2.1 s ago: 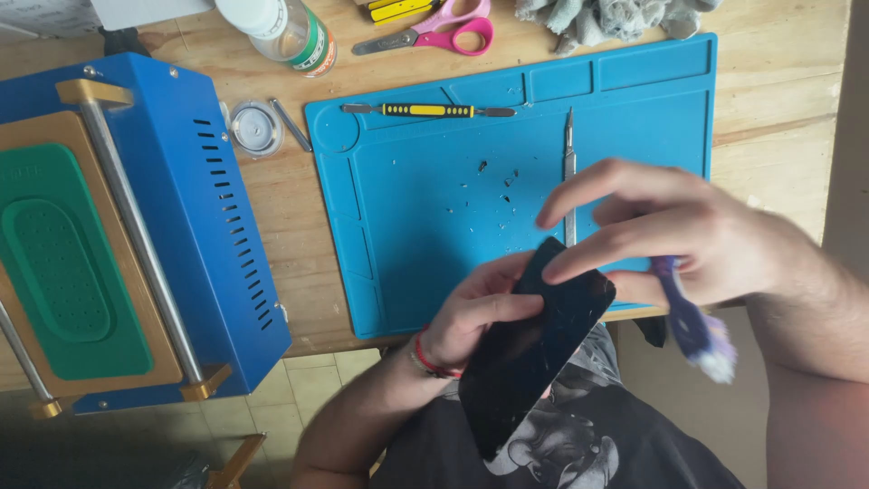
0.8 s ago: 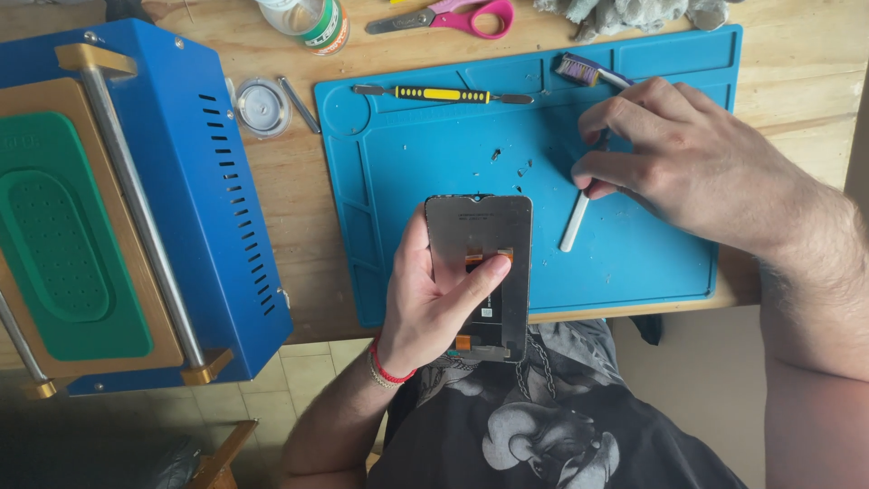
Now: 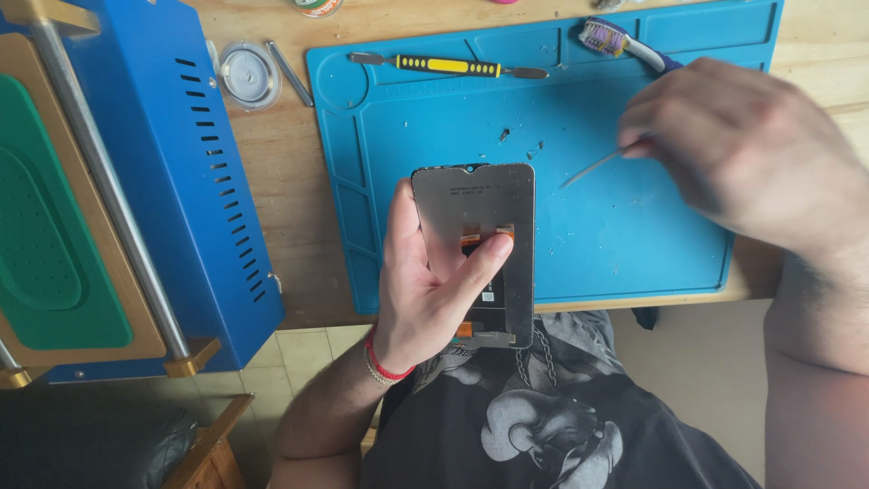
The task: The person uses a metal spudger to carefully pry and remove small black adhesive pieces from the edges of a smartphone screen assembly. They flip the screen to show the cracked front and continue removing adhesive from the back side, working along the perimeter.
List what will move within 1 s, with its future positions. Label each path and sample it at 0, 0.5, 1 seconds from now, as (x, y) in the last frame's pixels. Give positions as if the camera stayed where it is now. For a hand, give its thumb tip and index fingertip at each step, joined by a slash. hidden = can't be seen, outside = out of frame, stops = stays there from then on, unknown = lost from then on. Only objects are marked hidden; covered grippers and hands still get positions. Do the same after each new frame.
smartphone screen assembly: (475, 255) (508, 251) (501, 218)
metal scalpel-like spudger: (622, 153) (681, 66) (599, 84)
left hand: (504, 238)/(467, 205) (544, 243)/(502, 184) (534, 206)/(476, 176)
right hand: (637, 127)/(637, 140) (643, 129)/(632, 117) (621, 157)/(624, 136)

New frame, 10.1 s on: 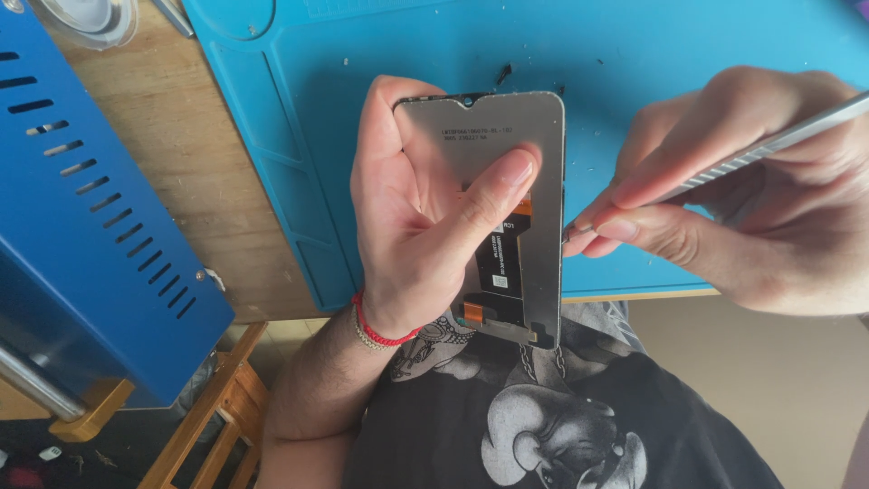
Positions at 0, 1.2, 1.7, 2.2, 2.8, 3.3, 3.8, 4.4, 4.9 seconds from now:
smartphone screen assembly: (492, 217) (477, 203) (467, 201) (466, 203) (467, 200) (471, 201) (480, 206) (467, 195) (467, 190)
metal scalpel-like spudger: (726, 166) (695, 197) (702, 138) (820, 57) (636, 212) (622, 248) (724, 94) (615, 206) (582, 237)
left hand: (522, 163)/(454, 124) (502, 147)/(429, 116) (486, 146)/(413, 116) (483, 147)/(414, 109) (485, 142)/(414, 102) (485, 138)/(417, 107) (504, 150)/(432, 119) (477, 138)/(406, 104) (478, 130)/(404, 102)
right hand: (611, 231)/(619, 211) (581, 288)/(589, 274) (606, 206)/(612, 204) (696, 98)/(674, 142) (606, 279)/(599, 275) (602, 300)/(597, 306) (629, 132)/(620, 122) (584, 235)/(587, 226) (573, 258)/(582, 257)

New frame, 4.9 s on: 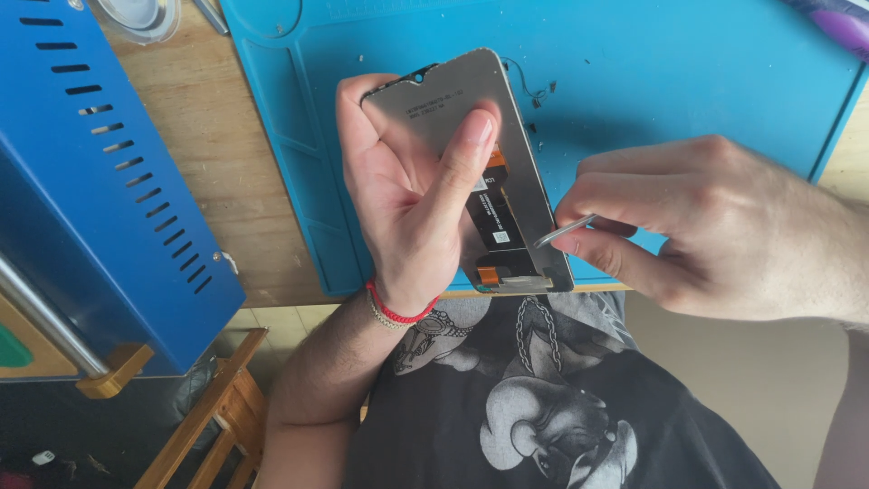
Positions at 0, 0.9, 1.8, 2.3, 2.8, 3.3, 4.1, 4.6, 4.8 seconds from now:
smartphone screen assembly: (472, 177) (473, 177) (511, 78) (499, 90) (501, 102) (507, 105) (504, 104) (483, 98) (484, 98)
metal scalpel-like spudger: (577, 225) (758, 75) (824, 40) (767, 64) (732, 93) (731, 96) (717, 95) (719, 94) (709, 120)
left hand: (483, 122)/(417, 97) (467, 123)/(414, 86) (551, 171)/(505, 81) (554, 172)/(494, 77) (548, 172)/(497, 82) (549, 170)/(504, 85) (547, 166)/(497, 87) (534, 154)/(481, 102) (535, 153)/(482, 86)
right hand: (568, 244)/(577, 244) (725, 90)/(642, 127) (745, 77)/(777, 4) (754, 98)/(665, 114) (643, 140)/(676, 102) (619, 139)/(649, 122) (597, 158)/(634, 132) (620, 142)/(630, 135) (601, 174)/(636, 148)

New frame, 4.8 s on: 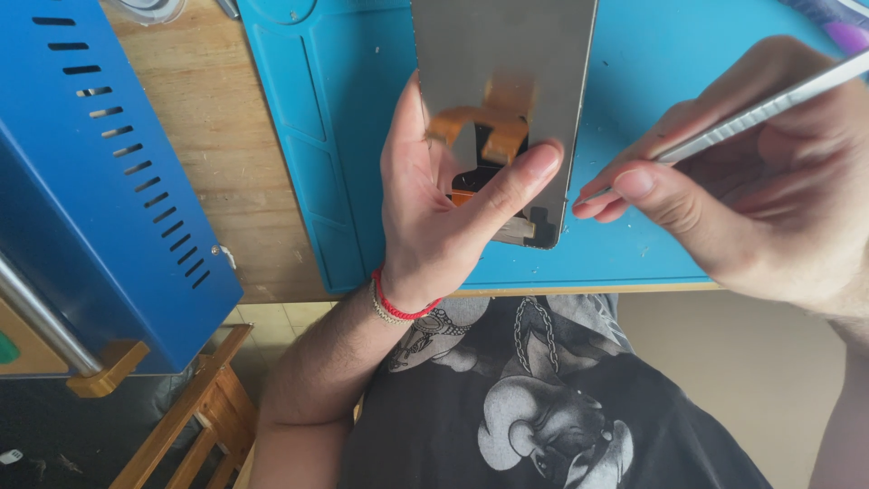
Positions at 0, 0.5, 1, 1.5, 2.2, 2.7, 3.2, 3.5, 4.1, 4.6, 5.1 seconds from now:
smartphone screen assembly: (502, 98) (503, 98) (505, 99) (502, 101) (497, 98) (493, 98) (490, 96) stops
metal scalpel-like spudger: (726, 129) (723, 135) (723, 143) (715, 138) (719, 125) (714, 136) (710, 127) (707, 123) (715, 125) (712, 136) (711, 143)
left hand: (552, 156)/(500, 86) (550, 151)/(503, 90) (550, 153)/(501, 86) (552, 152)/(495, 79) (544, 145)/(499, 90) (542, 143)/(493, 90) (542, 144)/(490, 86) (543, 145)/(478, 86) (539, 140)/(493, 80) (537, 139)/(491, 82) (537, 138)/(489, 88)
right hand: (615, 179)/(652, 154) (612, 176)/(623, 178) (602, 184)/(611, 197) (602, 193)/(623, 177) (621, 167)/(650, 139) (595, 181)/(600, 194) (594, 183)/(654, 143) (596, 176)/(655, 138) (612, 174)/(628, 161) (596, 176)/(597, 191) (598, 193)/(623, 176)

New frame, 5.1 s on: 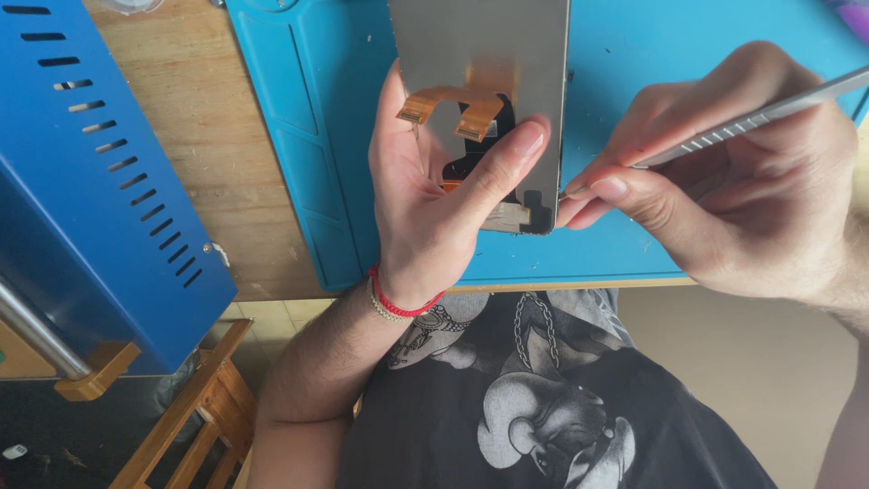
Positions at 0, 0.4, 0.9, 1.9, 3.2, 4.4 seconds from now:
metal scalpel-like spudger: (720, 134) (714, 128) (714, 115) (714, 126) (711, 132) (705, 127)
left hand: (537, 131)/(487, 78) (537, 131)/(486, 78) (538, 127)/(482, 64) (538, 129)/(486, 78) (527, 127)/(472, 72) (521, 119)/(466, 85)
right hand: (601, 187)/(627, 169) (600, 182)/(638, 148) (618, 161)/(667, 117) (598, 189)/(646, 145) (587, 178)/(590, 177) (581, 211)/(584, 191)

